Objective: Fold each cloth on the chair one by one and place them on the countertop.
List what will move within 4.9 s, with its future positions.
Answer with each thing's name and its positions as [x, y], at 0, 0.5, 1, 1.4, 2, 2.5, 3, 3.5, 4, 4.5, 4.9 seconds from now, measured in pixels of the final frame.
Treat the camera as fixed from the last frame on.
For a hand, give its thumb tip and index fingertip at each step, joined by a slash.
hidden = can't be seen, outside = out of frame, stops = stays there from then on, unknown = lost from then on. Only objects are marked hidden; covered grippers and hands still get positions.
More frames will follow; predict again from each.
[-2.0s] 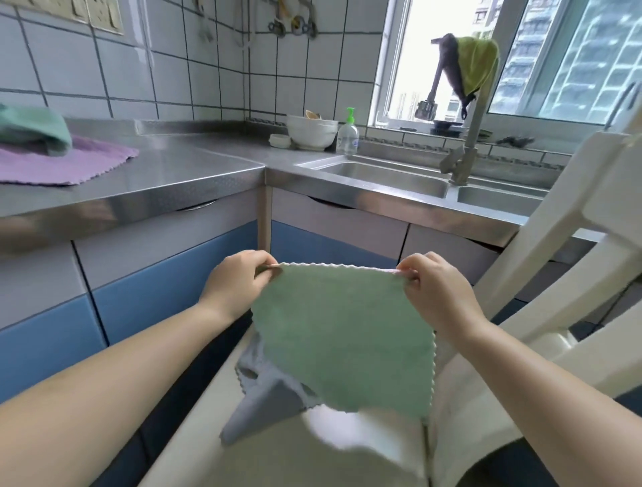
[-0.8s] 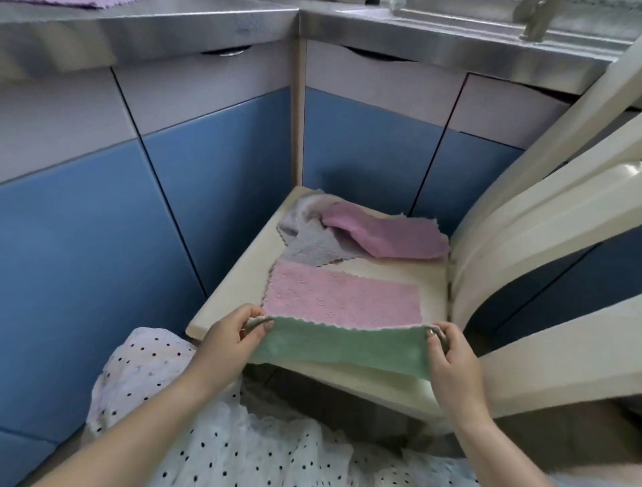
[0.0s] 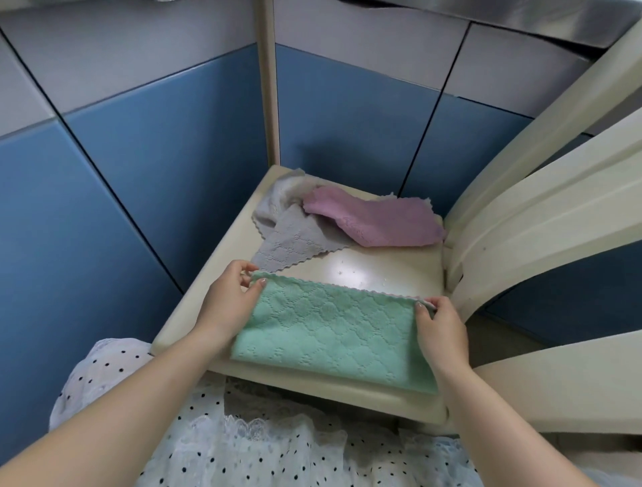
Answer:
green cloth with pink underside: [336, 331] [330, 325] [337, 320] [336, 322] [329, 322] [339, 333] [349, 325] [345, 339] [342, 362] [358, 310] [354, 308]
left hand: [263, 276]/[258, 267] [262, 274]/[256, 264] [316, 309]/[320, 280] [323, 322]/[311, 284] [293, 316]/[287, 285] [264, 302]/[252, 273] [302, 301]/[298, 276] [315, 368]/[329, 322] [277, 391]/[317, 357] [319, 314]/[315, 294] [318, 299]/[326, 285]
right hand: [422, 299]/[420, 301] [412, 289]/[419, 299] [356, 310]/[358, 290] [336, 321]/[346, 286] [345, 303]/[340, 278] [328, 296]/[336, 282] [374, 295]/[384, 289] [358, 378]/[363, 331] [381, 432]/[359, 380] [387, 321]/[385, 344] [387, 305]/[386, 321]

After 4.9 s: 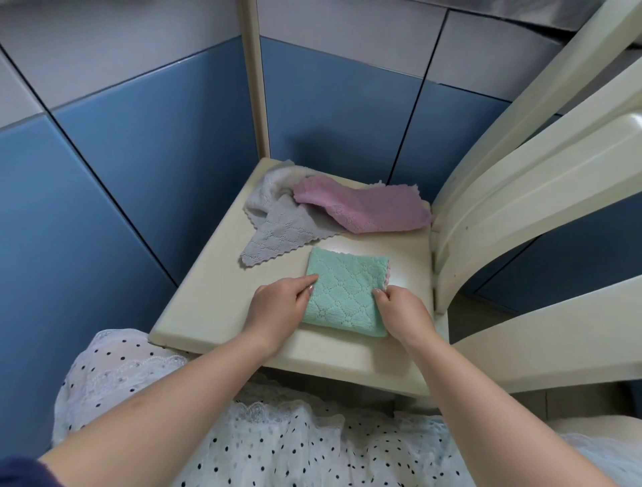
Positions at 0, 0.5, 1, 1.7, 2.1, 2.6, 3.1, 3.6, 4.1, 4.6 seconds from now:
green cloth with pink underside: [346, 291] [354, 292] [350, 290] [345, 298] [257, 221] hidden outside outside outside hidden
left hand: [310, 283]/[318, 269] [333, 275]/[334, 258] [342, 291]/[331, 259] [320, 283]/[315, 263] [225, 224]/[229, 194] outside unknown
right hand: [378, 287]/[378, 303] [375, 283]/[401, 259] [354, 295]/[370, 266] [369, 297]/[371, 277] [294, 208]/[290, 177] outside outside outside outside outside

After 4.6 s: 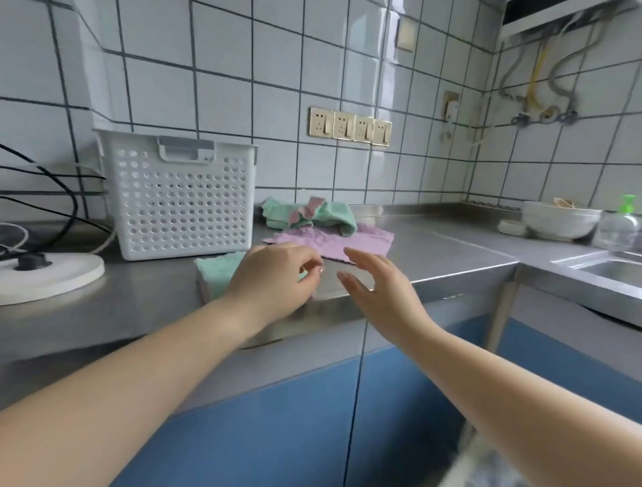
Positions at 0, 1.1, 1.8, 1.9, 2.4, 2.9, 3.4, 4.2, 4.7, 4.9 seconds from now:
purple and grey cloth: [494, 472] outside outside outside [594, 483] [639, 430] [572, 457] outside outside outside
left hand: [319, 263]/[323, 261] outside [529, 470]/[550, 475] [540, 442]/[557, 446] [621, 385]/[616, 372] [584, 316]/[604, 320] [505, 360]/[518, 375] outside outside outside
right hand: [338, 271]/[342, 246] outside outside outside outside outside outside outside outside outside

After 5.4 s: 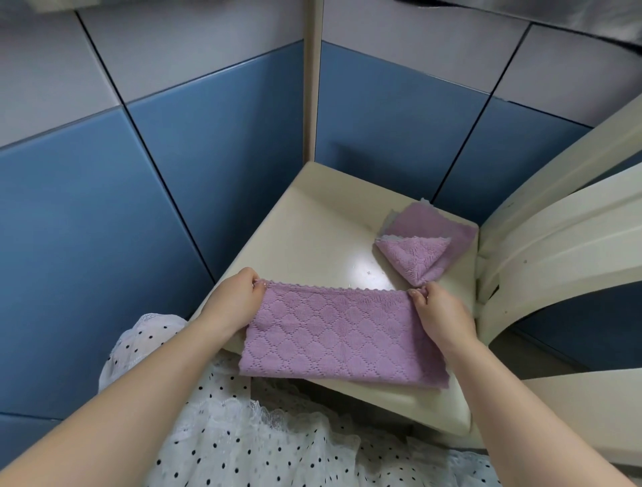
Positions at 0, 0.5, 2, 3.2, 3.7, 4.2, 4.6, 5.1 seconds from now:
purple and grey cloth: [341, 334] [342, 335] [321, 351] [330, 283] [330, 287] [341, 285] stops
left hand: [263, 278]/[258, 284] [321, 316]/[326, 284] [264, 362]/[281, 320] [293, 282]/[271, 249] [294, 277]/[272, 249] [326, 270]/[328, 247] [337, 287]/[332, 254] [327, 287]/[306, 250]
right hand: [415, 288]/[421, 299] [357, 325]/[355, 313] [371, 363]/[352, 334] [364, 289]/[368, 305] [365, 292]/[366, 289] [357, 282]/[359, 263] [347, 285]/[354, 258] [361, 290]/[377, 267]

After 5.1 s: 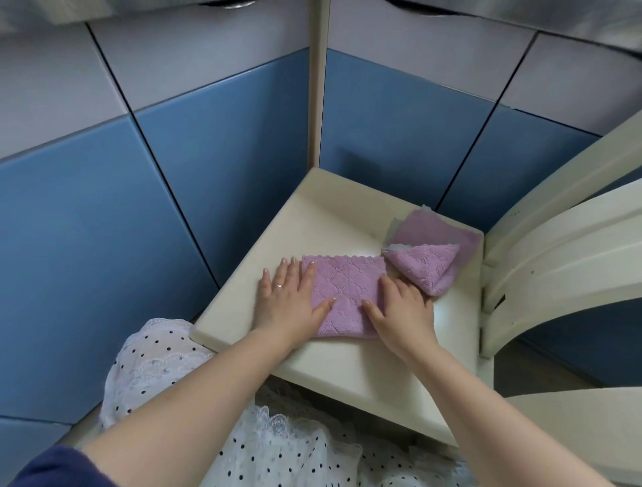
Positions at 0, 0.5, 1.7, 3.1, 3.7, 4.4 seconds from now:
purple and grey cloth: [343, 295] [332, 298] outside outside outside hidden
left hand: [331, 295]/[310, 257] [294, 288]/[300, 266] outside outside outside [370, 275]/[372, 260]
right hand: [365, 298]/[381, 275] [370, 297]/[366, 277] outside outside outside [420, 260]/[412, 256]

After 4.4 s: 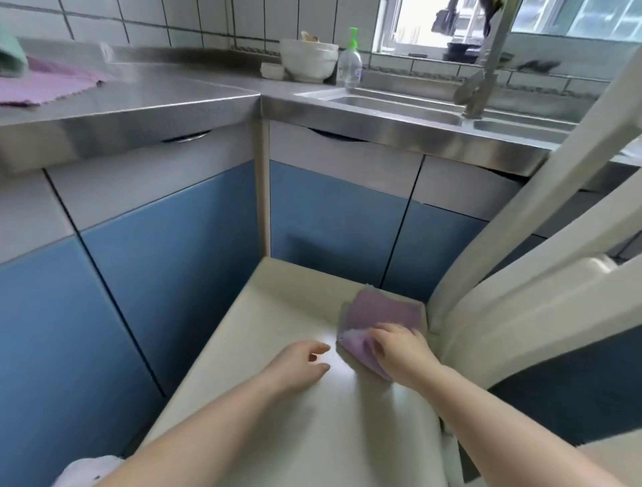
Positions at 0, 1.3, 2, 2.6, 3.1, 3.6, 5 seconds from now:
purple and grey cloth: [377, 327] [354, 315] [317, 263] [313, 331] [312, 426] [314, 406] [320, 392]
left hand: [327, 365]/[328, 348] [280, 268]/[283, 272] [240, 189]/[252, 190] [232, 352]/[237, 354] [223, 440]/[227, 420] [240, 353]/[235, 329] [294, 388]/[291, 370]
right hand: [371, 342]/[364, 338] [397, 268]/[412, 259] [403, 215]/[391, 210] [387, 363]/[384, 360] [390, 464]/[393, 432] [392, 394]/[375, 383] [348, 390]/[347, 377]

